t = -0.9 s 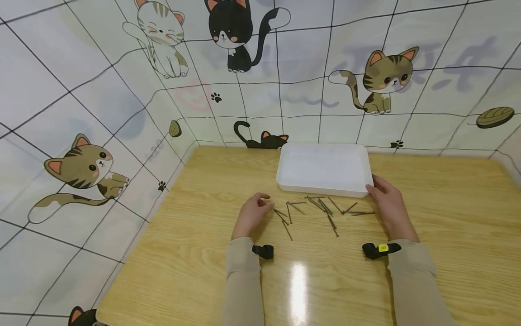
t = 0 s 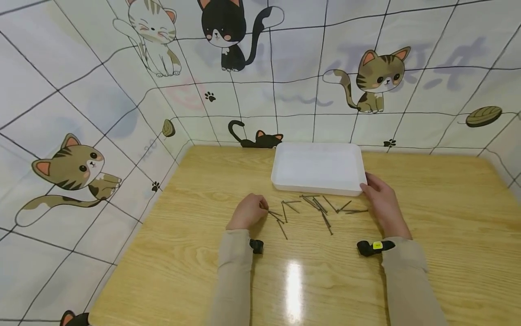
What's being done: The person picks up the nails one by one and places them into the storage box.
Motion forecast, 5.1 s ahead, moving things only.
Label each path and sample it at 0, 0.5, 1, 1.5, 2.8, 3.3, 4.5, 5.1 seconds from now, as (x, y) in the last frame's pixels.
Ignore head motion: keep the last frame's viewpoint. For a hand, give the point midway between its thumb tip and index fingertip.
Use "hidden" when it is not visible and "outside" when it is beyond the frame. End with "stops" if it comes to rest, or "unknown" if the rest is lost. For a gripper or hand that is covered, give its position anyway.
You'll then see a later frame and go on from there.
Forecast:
thin dark metal nail: (273, 213) (276, 212) (273, 204) (283, 184) (296, 169) (297, 173) (297, 179) (297, 179)
left hand: (270, 212) (270, 215) (272, 208) (287, 193) (297, 173) (296, 178) (298, 168) (295, 171)

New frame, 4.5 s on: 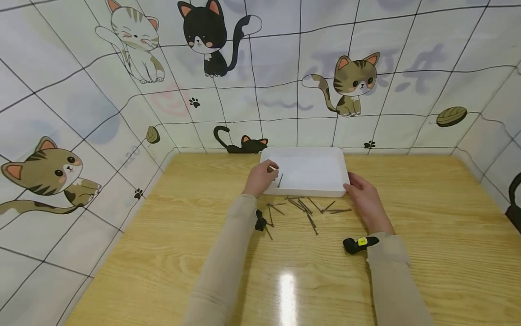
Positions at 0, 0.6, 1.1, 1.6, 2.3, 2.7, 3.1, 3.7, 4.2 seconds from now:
thin dark metal nail: (278, 204) (278, 204) (278, 204) (278, 204) (281, 205) (282, 204) (281, 206) (281, 199) (293, 185)
left hand: (282, 170) (278, 172) (270, 187) (271, 201) (276, 209) (278, 210) (277, 208) (283, 203) (294, 190)

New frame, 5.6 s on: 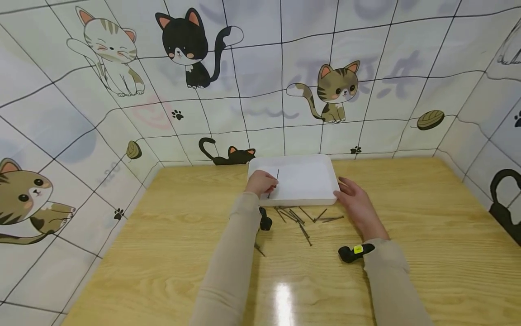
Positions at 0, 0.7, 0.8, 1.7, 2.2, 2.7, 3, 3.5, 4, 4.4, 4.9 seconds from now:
left hand: (281, 183) (282, 188) (282, 187) (289, 181) (292, 179) (286, 184) (282, 191) (275, 204) (271, 220) (262, 227) (259, 228)

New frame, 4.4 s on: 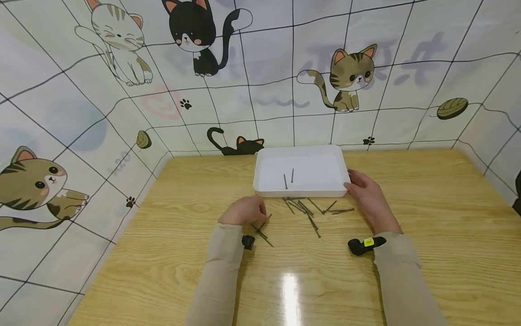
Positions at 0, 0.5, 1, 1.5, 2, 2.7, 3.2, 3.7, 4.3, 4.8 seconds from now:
thin dark metal nail: (265, 223) (268, 219) (271, 211) (273, 200) (280, 183) (286, 164) (298, 160) (304, 163) (302, 172) (301, 174)
left hand: (270, 219) (267, 220) (270, 215) (277, 204) (283, 189) (291, 167) (302, 159) (308, 163) (306, 171) (304, 171)

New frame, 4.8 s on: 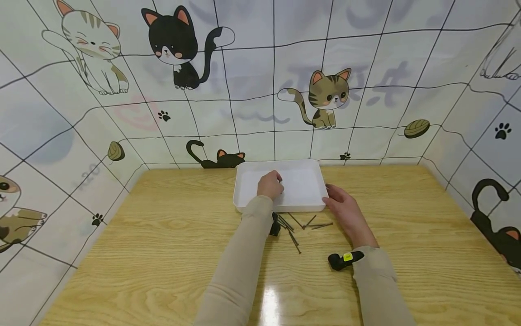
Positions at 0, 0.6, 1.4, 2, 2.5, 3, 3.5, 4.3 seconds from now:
thin dark metal nail: (241, 249) (241, 249) (241, 249) (241, 249) (241, 249) (242, 248) (248, 248) (255, 230)
thin dark metal nail: (248, 257) (248, 257) (248, 257) (248, 257) (248, 257) (248, 257) (254, 246) (258, 231)
left hand: (284, 184) (284, 183) (272, 186) (247, 206) (245, 239) (244, 249) (247, 249) (252, 240)

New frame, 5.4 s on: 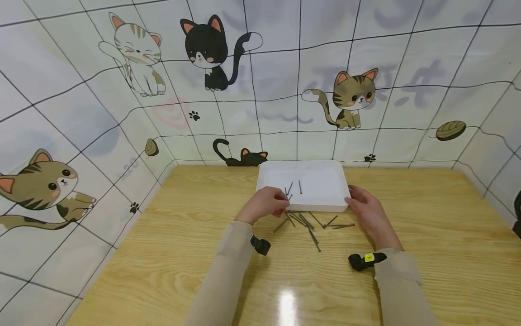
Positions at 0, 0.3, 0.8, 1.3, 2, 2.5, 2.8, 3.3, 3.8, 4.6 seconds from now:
thin dark metal nail: (288, 198) (293, 186) (301, 181) (310, 184) (315, 183) (314, 187) (312, 188) (314, 198) stops
left hand: (292, 205) (297, 193) (304, 185) (314, 186) (316, 190) (315, 191) (315, 187) (307, 187) (302, 193) (281, 203)

